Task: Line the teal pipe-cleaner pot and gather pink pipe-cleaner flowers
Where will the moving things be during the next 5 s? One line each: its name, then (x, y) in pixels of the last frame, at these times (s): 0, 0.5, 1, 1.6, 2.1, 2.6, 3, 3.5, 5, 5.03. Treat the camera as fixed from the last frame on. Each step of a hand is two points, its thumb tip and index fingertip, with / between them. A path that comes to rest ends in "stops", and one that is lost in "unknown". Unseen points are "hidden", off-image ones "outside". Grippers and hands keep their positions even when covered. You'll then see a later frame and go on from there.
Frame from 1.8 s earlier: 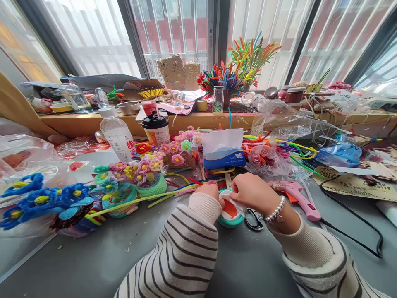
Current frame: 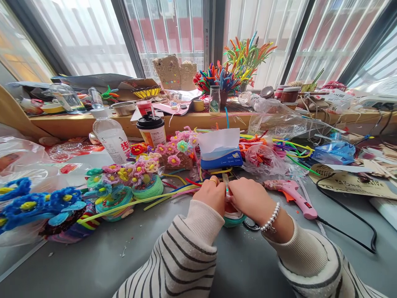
teal pipe-cleaner pot with white lining: (231, 212) (231, 208) (228, 205) (231, 208) (230, 208) (227, 208) (228, 212) (219, 190) (217, 185) (217, 185)
left hand: (224, 198)/(223, 196) (233, 222)/(230, 218) (234, 220)/(232, 214) (227, 217)/(229, 213) (227, 216)/(227, 214) (224, 213)/(225, 210) (223, 204)/(219, 195) (211, 183)/(211, 177) (215, 181)/(213, 169) (215, 181)/(213, 169)
right hand: (233, 195)/(233, 195) (235, 194)/(232, 196) (233, 193)/(232, 195) (229, 197)/(229, 197) (226, 197)/(225, 197) (224, 195)/(222, 192) (226, 199)/(223, 195) (225, 183)/(225, 180) (221, 174)/(218, 167) (221, 175)/(218, 166)

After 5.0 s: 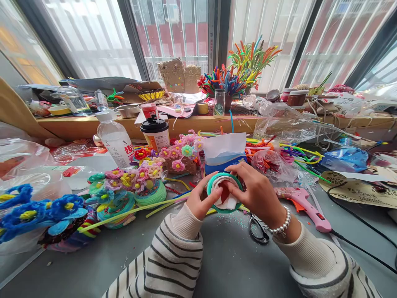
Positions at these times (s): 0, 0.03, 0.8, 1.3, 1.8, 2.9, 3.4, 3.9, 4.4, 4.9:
teal pipe-cleaner pot with white lining: (224, 193) (224, 193) (224, 191) (222, 190) (220, 193) (216, 191) (215, 191) (214, 189) (215, 188) (216, 192)
left hand: (222, 188)/(219, 174) (223, 189)/(219, 175) (219, 190)/(216, 186) (217, 187)/(215, 191) (218, 188)/(211, 172) (212, 184)/(212, 177) (211, 188)/(208, 180) (217, 190)/(202, 180) (217, 190)/(203, 180) (212, 180)/(211, 176)
right hand: (229, 182)/(225, 173) (228, 182)/(225, 172) (230, 180)/(227, 177) (230, 181)/(228, 178) (226, 184)/(224, 179) (222, 187)/(223, 177) (224, 187)/(230, 181) (223, 185)/(227, 192) (224, 181)/(227, 172) (221, 185)/(222, 182)

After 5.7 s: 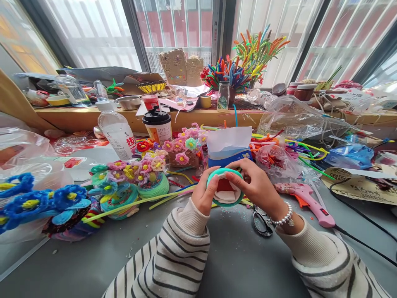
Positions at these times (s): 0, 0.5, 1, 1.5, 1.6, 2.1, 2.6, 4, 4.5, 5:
left hand: (215, 175)/(219, 169) (217, 173)/(218, 171) (220, 174)/(217, 170) (221, 177)/(218, 173) (220, 176)/(217, 172) (221, 175)/(220, 175) (223, 177)/(217, 173) (219, 186)/(214, 173) (220, 185)/(214, 177) (218, 185)/(208, 176)
right hand: (228, 176)/(226, 171) (230, 171)/(225, 172) (233, 167)/(227, 170) (233, 169)/(227, 172) (235, 170)/(227, 174) (234, 174)/(223, 169) (232, 171)/(223, 170) (229, 180)/(225, 170) (232, 177)/(228, 168) (233, 175)/(233, 175)

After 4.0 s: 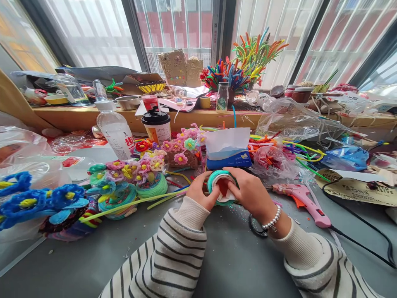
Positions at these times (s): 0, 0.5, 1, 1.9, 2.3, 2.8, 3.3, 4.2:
left hand: (218, 186)/(213, 174) (218, 186)/(213, 178) (216, 185)/(207, 176) (217, 178)/(218, 171) (223, 183)/(220, 170) (216, 183)/(216, 170) (218, 190)/(212, 174) (216, 193)/(213, 171)
right hand: (227, 181)/(223, 171) (230, 178)/(227, 169) (231, 176)/(232, 176) (228, 180)/(221, 173) (229, 180)/(223, 176) (227, 180)/(223, 175) (230, 180)/(224, 172) (228, 180)/(223, 172)

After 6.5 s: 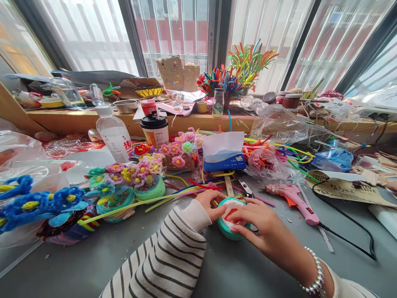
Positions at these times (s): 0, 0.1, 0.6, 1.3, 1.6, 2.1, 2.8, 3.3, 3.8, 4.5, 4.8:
left hand: (228, 207)/(227, 201) (227, 208)/(227, 201) (227, 210)/(225, 203) (227, 211)/(224, 199) (228, 214)/(226, 205) (227, 212)/(224, 204) (225, 199)/(225, 198) (230, 203)/(229, 198) (230, 202)/(231, 199) (231, 202)/(230, 204) (225, 198)/(228, 197)
right hand: (234, 225)/(229, 226) (234, 222)/(228, 225) (233, 222)/(229, 226) (236, 240)/(228, 228) (237, 237)/(234, 234) (239, 250)/(233, 231) (238, 228)/(225, 220) (236, 232)/(224, 222) (235, 236)/(223, 228) (234, 240)/(224, 234) (234, 253)/(228, 215)

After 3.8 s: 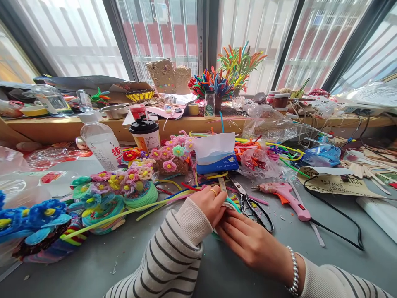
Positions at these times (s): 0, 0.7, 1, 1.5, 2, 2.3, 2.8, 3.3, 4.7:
teal pipe-cleaner pot with white lining: (226, 218) (224, 221) (219, 218) (224, 221) (223, 220) (223, 221) (218, 220) (216, 220) (229, 217)
left hand: (223, 204)/(224, 201) (223, 205)/(223, 206) (218, 201)/(222, 199) (220, 231)/(227, 220) (221, 233)/(228, 230) (221, 233)/(228, 231) (191, 213)/(204, 209) (193, 216)/(205, 204) (242, 232)/(241, 199)
right hand: (228, 240)/(216, 233) (227, 244)/(217, 238) (227, 257)/(221, 218) (226, 253)/(223, 209) (222, 258)/(217, 207) (220, 267)/(215, 208) (200, 248)/(194, 200) (196, 247)/(190, 202) (250, 207)/(240, 193)

